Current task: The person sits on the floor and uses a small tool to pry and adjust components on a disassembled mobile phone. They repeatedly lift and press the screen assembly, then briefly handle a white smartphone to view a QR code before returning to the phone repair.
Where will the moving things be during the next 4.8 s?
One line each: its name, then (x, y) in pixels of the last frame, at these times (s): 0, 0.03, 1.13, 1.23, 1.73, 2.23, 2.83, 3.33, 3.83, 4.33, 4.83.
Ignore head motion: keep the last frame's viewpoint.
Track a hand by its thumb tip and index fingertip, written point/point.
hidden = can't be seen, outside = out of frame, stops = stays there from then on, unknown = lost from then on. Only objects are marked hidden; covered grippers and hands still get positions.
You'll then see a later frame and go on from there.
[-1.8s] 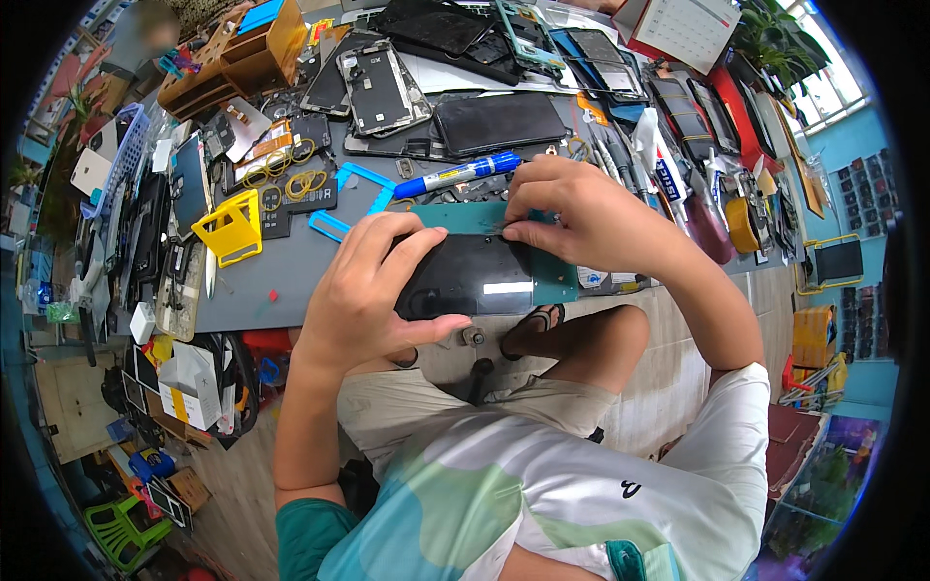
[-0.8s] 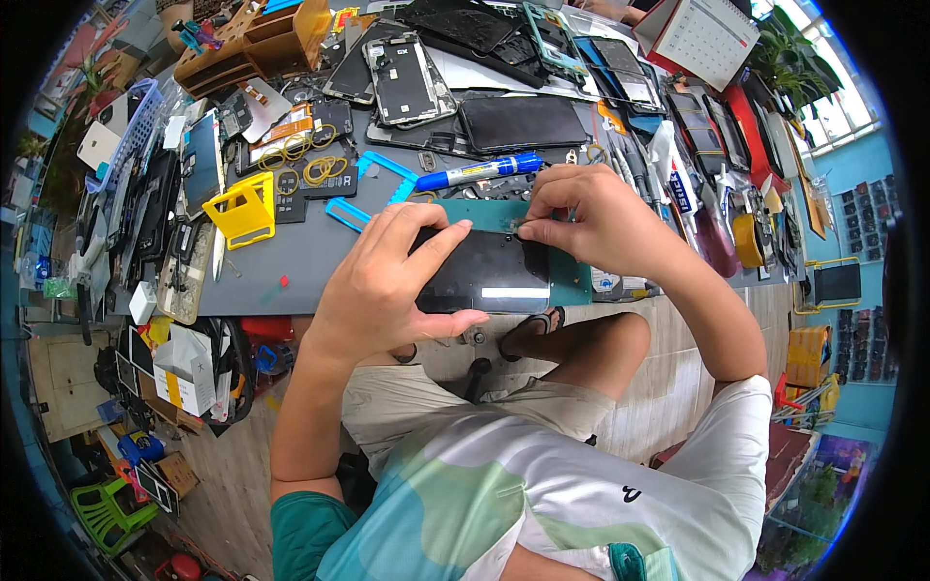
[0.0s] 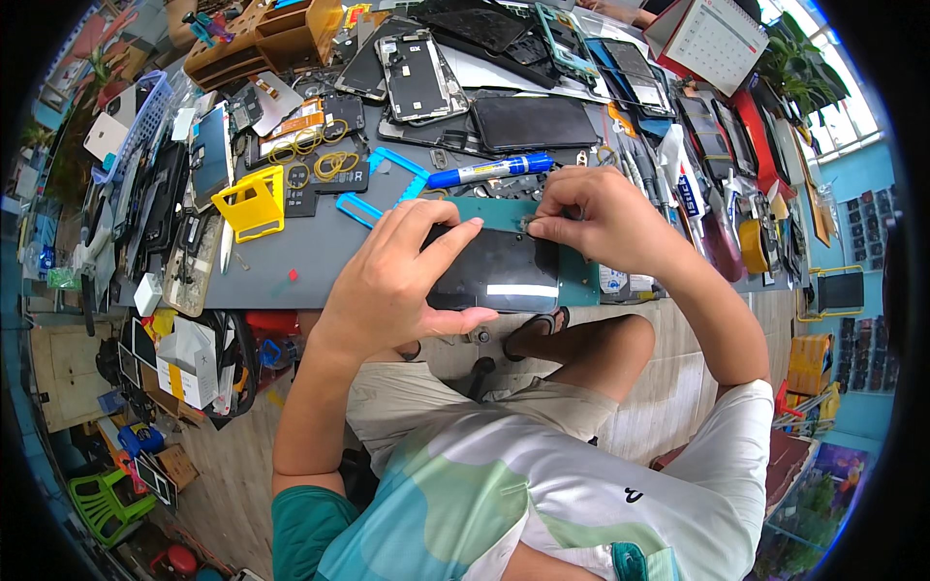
black smartphone: (487, 270) (486, 266) (484, 265) (485, 265) (484, 265) (485, 266) (491, 265) (504, 261) (502, 261) (504, 259) (488, 262)
small metal razor blade: (526, 224) (526, 219) (522, 219) (523, 219) (520, 219) (519, 219) (526, 228) (536, 211) (536, 212) (537, 211) (557, 216)
left hand: (484, 309)/(472, 226) (483, 307)/(472, 224) (480, 306)/(474, 220) (480, 306)/(474, 220) (477, 305)/(474, 219) (479, 306)/(473, 220) (486, 301)/(480, 219) (500, 302)/(482, 219) (500, 299)/(485, 217) (501, 298)/(483, 215) (491, 306)/(479, 213)
right hand: (532, 231)/(542, 223) (533, 230)/(543, 222) (532, 231)/(546, 220) (532, 230)/(546, 220) (525, 228)/(541, 216) (531, 227)/(545, 220) (542, 232)/(546, 222) (547, 218)/(564, 212) (547, 215)/(566, 213) (548, 220)/(563, 209) (566, 213)/(557, 213)

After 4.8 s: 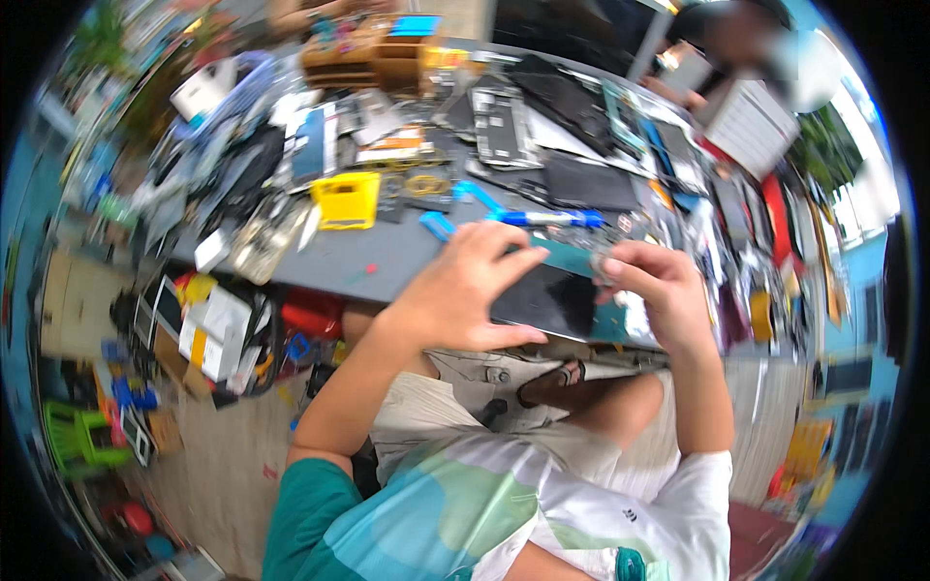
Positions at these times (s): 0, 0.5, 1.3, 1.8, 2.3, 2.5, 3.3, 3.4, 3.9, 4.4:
small metal razor blade: (600, 266) (572, 333) (570, 392) (565, 380) (613, 341) (613, 283) (571, 273) stops
left hand: (533, 335)/(538, 254) (553, 344)/(555, 322) (557, 385)/(567, 370) (552, 376)/(552, 367) (525, 329)/(530, 276) (511, 324)/(517, 250) (515, 338)/(522, 256) stops
right hand: (607, 265)/(598, 265) (581, 339)/(570, 324) (585, 389)/(567, 371) (570, 393)/(580, 379) (616, 351)/(622, 342) (614, 299)/(622, 288) (582, 279)/(584, 266) (582, 279)/(583, 266) (582, 279)/(584, 267) (579, 279)/(587, 273)

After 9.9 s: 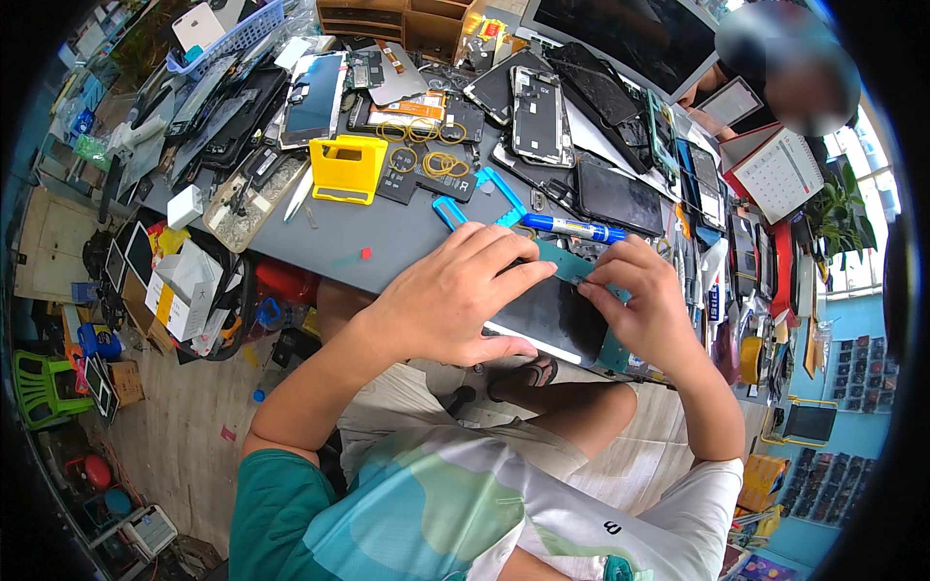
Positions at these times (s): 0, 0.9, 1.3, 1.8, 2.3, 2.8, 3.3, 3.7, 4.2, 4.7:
right hand: (586, 292)/(595, 286) (579, 286)/(593, 282) (578, 285)/(588, 281) (577, 286)/(586, 280) (577, 285)/(586, 281) (578, 285)/(586, 280) (578, 286)/(586, 280) (577, 285)/(585, 281) (577, 285)/(585, 281) (566, 288)/(576, 284)

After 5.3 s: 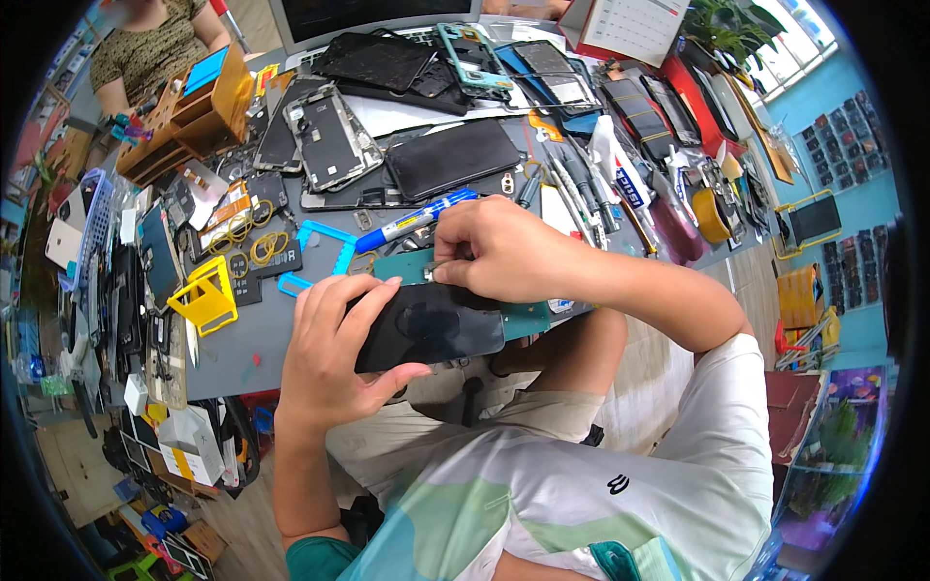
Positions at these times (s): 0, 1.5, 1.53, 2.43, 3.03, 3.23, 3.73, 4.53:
small metal razor blade: (432, 272) (405, 277) (405, 276) (434, 272) (448, 270) (447, 268) (442, 265) (570, 197)
left hand: (428, 372)/(394, 283) (413, 379)/(371, 290) (414, 378)/(373, 289) (420, 364)/(385, 281) stops
right hand: (441, 280)/(453, 267) (420, 278)/(426, 271) (424, 276)/(427, 271) (446, 287)/(444, 267) (463, 281)/(466, 269) (463, 277)/(465, 267) (460, 271)/(465, 261) (586, 208)/(585, 193)

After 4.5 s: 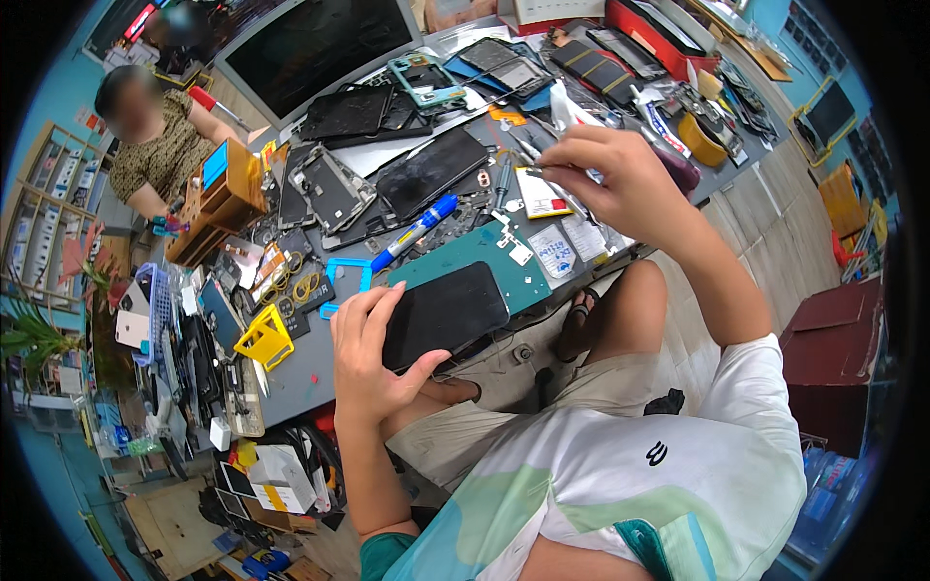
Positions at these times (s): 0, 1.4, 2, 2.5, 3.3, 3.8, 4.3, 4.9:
black smartphone: (442, 315) (413, 312) (403, 309) (391, 312) (397, 308) (399, 309) (412, 300) (415, 296)
small metal razor blade: (533, 171) (619, 187) (619, 187) (619, 187) (619, 187) (619, 187) (619, 187) hidden
gray handheld rotary tool: (671, 160) (671, 160) (671, 160) (671, 160) (654, 153) (626, 172) (648, 148) (648, 148)
left hand: (449, 355)/(400, 287) (418, 363)/(348, 308) (393, 356)/(317, 309) (370, 352)/(304, 315) (376, 349)/(309, 313) (379, 351)/(310, 313) (400, 345)/(329, 308) (376, 397)/(346, 365)
right hand: (548, 176)/(543, 163) (624, 326)/(617, 311) (629, 301)/(640, 275) (680, 240)/(704, 218) (659, 188)/(683, 147) (622, 210)/(637, 178) (626, 274)/(644, 247) (614, 317)/(613, 293)

